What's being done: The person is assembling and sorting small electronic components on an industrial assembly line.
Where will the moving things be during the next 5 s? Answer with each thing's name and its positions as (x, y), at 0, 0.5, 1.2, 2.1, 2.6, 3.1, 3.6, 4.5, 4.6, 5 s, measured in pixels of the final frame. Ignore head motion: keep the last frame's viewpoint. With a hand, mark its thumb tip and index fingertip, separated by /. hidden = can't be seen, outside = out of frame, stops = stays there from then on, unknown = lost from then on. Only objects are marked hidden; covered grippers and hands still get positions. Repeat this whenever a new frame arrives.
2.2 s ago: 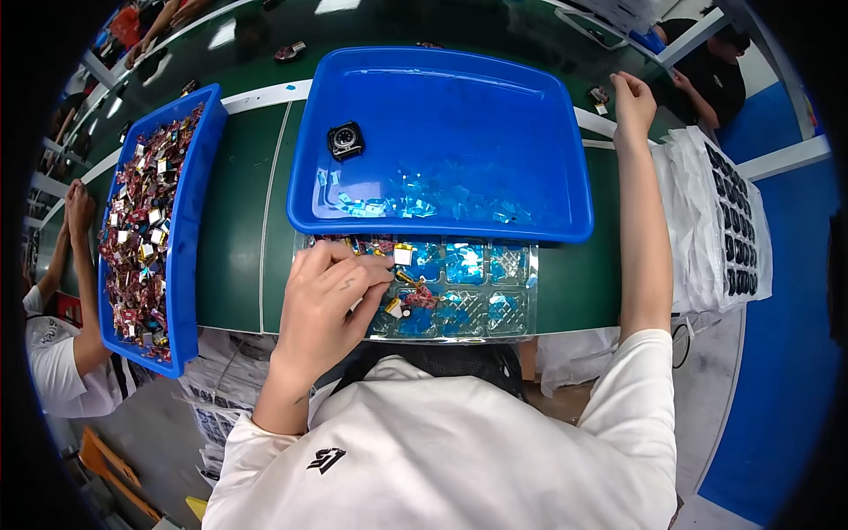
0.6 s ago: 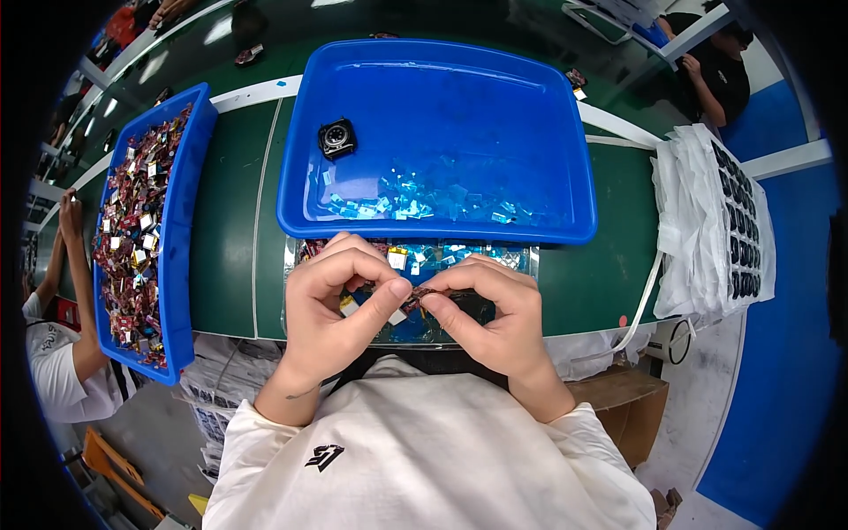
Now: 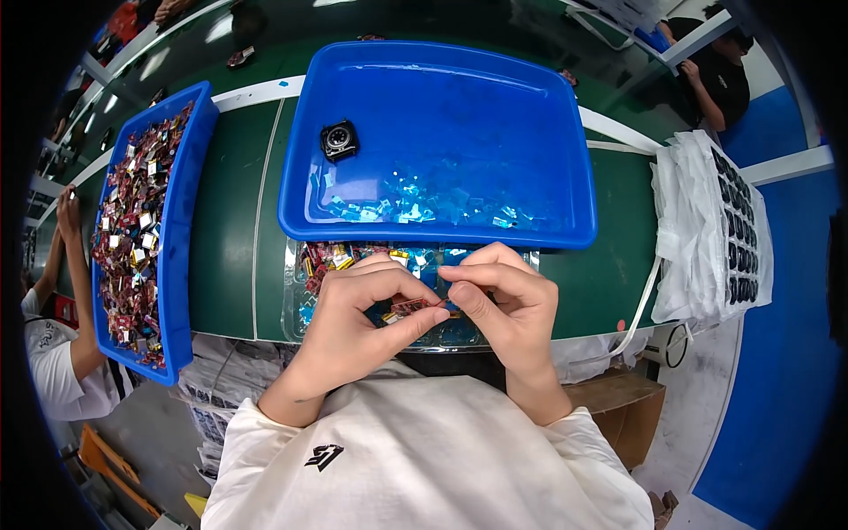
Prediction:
red circuit board with battery: (408, 310) (405, 323) (332, 276) (334, 274) (347, 253) (353, 244) (362, 240) (428, 241) (452, 199) (613, 101)
black watch case: (339, 140) (339, 140) (350, 144) (389, 174) (407, 226) (408, 233) (409, 223) (427, 227) (443, 177) (613, 98)
left hand: (438, 318)/(431, 305) (432, 339)/(430, 325) (344, 283)/(344, 279) (360, 273)/(357, 268) (381, 245)/(380, 242) (392, 239)/(392, 233) (397, 231)/(395, 224) (393, 243)/(368, 249) (386, 243)/(363, 249) (291, 218)/(292, 221)
right hand: (447, 289)/(448, 274) (471, 307)/(464, 314) (371, 141)/(345, 132) (396, 184)/(365, 155) (413, 232)/(387, 194) (412, 241)/(389, 209) (419, 229)/(403, 209) (430, 223)/(431, 202) (460, 152)/(458, 143) (621, 91)/(621, 95)

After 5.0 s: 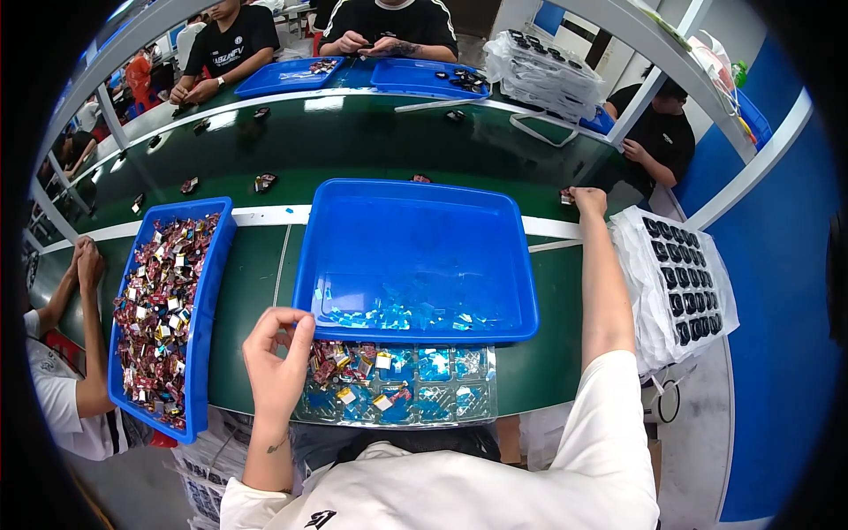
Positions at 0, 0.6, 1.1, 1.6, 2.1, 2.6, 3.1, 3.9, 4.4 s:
red circuit board with battery: (567, 199) (565, 210) (559, 245) (559, 245) (559, 245) hidden hidden hidden hidden
black watch case: (567, 196) (564, 206) (553, 238) (553, 238) (553, 238) hidden hidden hidden hidden
wide blue plastic tray: (416, 261) (439, 206) (416, 109) (413, 107) (441, 92) (502, 103) (511, 123) (521, 119) (525, 148)
left hand: (307, 319)/(306, 322) (316, 264)/(309, 258) (307, 206)/(279, 186) (323, 132)/(284, 72) (423, 245)/(452, 188) (400, 262)/(425, 217) (421, 281)/(452, 241) (417, 197)/(389, 115) (409, 269)/(424, 230)
right hand: (572, 188)/(573, 192) (566, 224)/(564, 196) (552, 58)/(543, 11) (551, 67)/(529, 5) (621, 91)/(635, 36) (682, 125)/(702, 82) (678, 152)/(696, 105) (693, 167)/(716, 132) (687, 195)/(715, 164)

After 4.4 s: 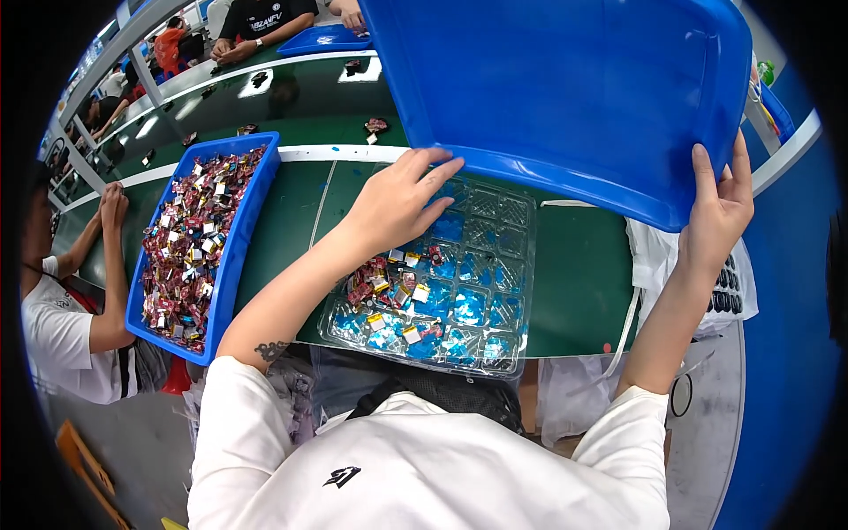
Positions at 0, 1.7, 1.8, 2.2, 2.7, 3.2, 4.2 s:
wide blue plastic tray: (556, 95) (466, 191) stops
clear blister tray of watch cases: (725, 278) (725, 278) (725, 278) (701, 257) (715, 255) (699, 260) (466, 254)
thin white liner sheet: hidden (705, 245) (705, 245) (698, 260) (707, 255) (690, 263) (460, 265)
left hand: (446, 202)/(463, 164) (322, 181)/(317, 191) (312, 176)/(308, 183) (564, 241)/(559, 242) (693, 273)/(679, 280) (631, 240)/(635, 206) (292, 289)/(291, 250)
right hand: (701, 143)/(725, 121) (609, 212)/(614, 196) (639, 213)/(643, 200) (738, 307)/(738, 317) (756, 294)/(753, 293) (720, 331)/(720, 316) (592, 307)/(596, 289)

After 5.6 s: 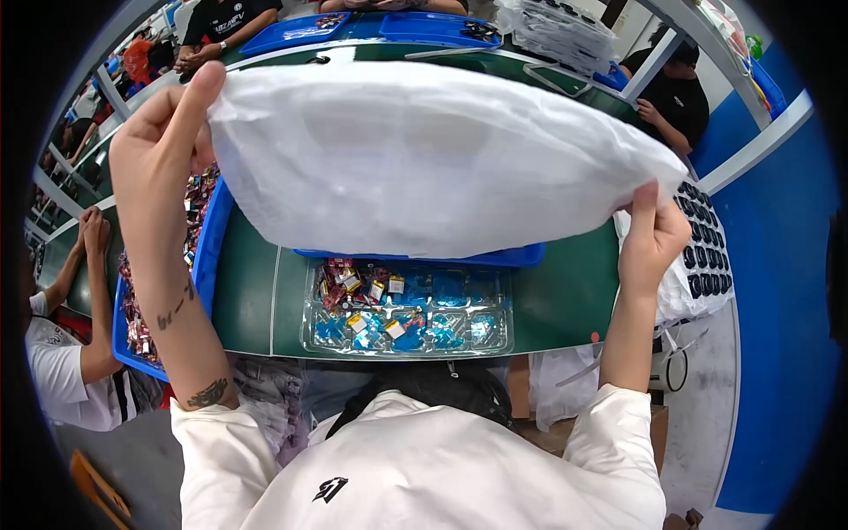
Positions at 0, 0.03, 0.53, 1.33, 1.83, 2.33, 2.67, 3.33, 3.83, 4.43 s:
clear blister tray of watch cases: (437, 159) (441, 151) (428, 137) (512, 119) (672, 232) (634, 417) (668, 446) (643, 467) (588, 462) (588, 462)
thin white liner sheet: (437, 159) (441, 152) (435, 137) (643, 155) (752, 332) (656, 479) (605, 452) (582, 465) (617, 408) (616, 351)
left hand: (216, 63)/(210, 119) (227, 52)/(217, 108) (267, 93)/(282, 102) outside outside/(635, 35) (704, 418)/(686, 417) (617, 425)/(619, 408) (574, 460)/(580, 450) (565, 404)/(563, 387) (557, 400)/(561, 393)
right hand: (643, 175)/(619, 192) (640, 164)/(616, 185) (553, 164)/(555, 145) (747, 181)/(732, 166) (786, 300)/(790, 248) (694, 449)/(709, 421) (672, 482)/(672, 466) (617, 470)/(614, 441) (633, 425)/(633, 430) (621, 344)/(622, 346)

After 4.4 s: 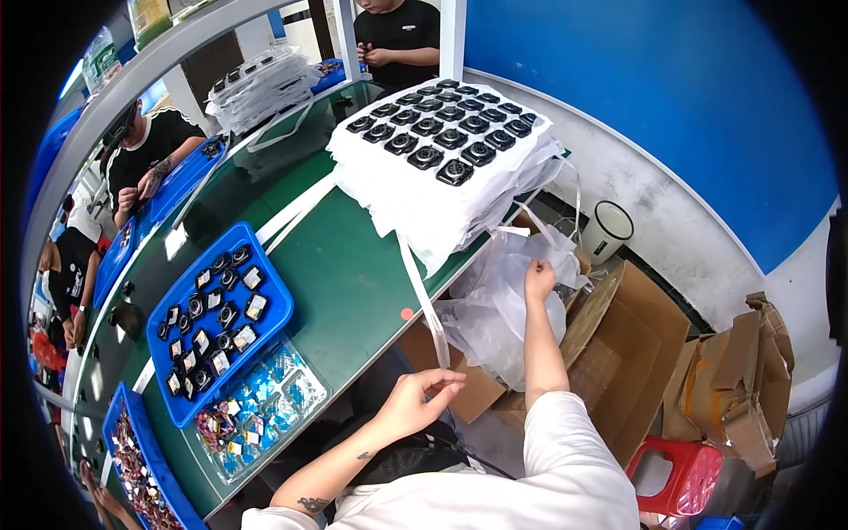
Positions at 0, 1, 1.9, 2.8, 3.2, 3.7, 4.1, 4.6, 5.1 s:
thin white liner sheet: (530, 272) (486, 335) stops
clear blister tray of watch cases: (444, 126) (443, 110) (368, 194) (254, 406) (257, 409) (210, 414) (225, 418) (217, 408) (224, 383)
thin white liner sheet: (444, 131) (442, 115) (372, 196) (265, 404) (270, 406) (230, 411) (247, 415) (244, 406) (249, 379)
black watch case: hidden hidden hidden (433, 277) (360, 251) hidden hidden hidden hidden
left hand: (457, 386)/(461, 375) (417, 106)/(444, 149) (287, 303)/(256, 228) (223, 496)/(205, 453) (228, 498)/(210, 457) (167, 500)/(170, 445) (202, 517)/(183, 458) (165, 477)/(158, 453) (151, 427)/(171, 438)
right hand: (530, 261)/(536, 261) (455, 147)/(462, 130) (477, 233)/(458, 214) (425, 281)/(425, 264) (358, 268)/(364, 249) (216, 299)/(219, 320) (229, 340)/(194, 365) (311, 367)/(296, 351) (289, 321)/(285, 308)

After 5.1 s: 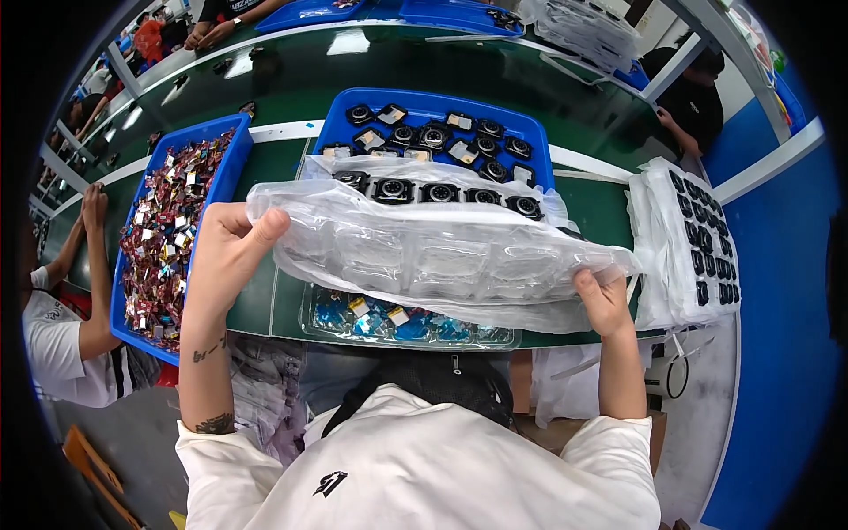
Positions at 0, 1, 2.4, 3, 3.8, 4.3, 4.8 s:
clear blister tray of watch cases: (437, 245) (456, 85) (585, 83) (697, 455) (667, 422) (667, 422) hidden
thin white liner sheet: (437, 252) (405, 164) (499, 148) (619, 459) (573, 370) (578, 360) (604, 379)
left hand: (285, 209)/(285, 233) (326, 109)/(325, 107) (409, 9)/(418, 13) (607, 422)/(617, 432) (491, 396)/(512, 383) (639, 325)/(640, 316) (678, 279)/(671, 267)
right hand: (571, 271)/(552, 244) (624, 89)/(585, 83) (703, 155)/(708, 138) (659, 443)/(661, 423) (546, 356)/(540, 366) (549, 354)/(554, 364) (692, 301)/(700, 299)

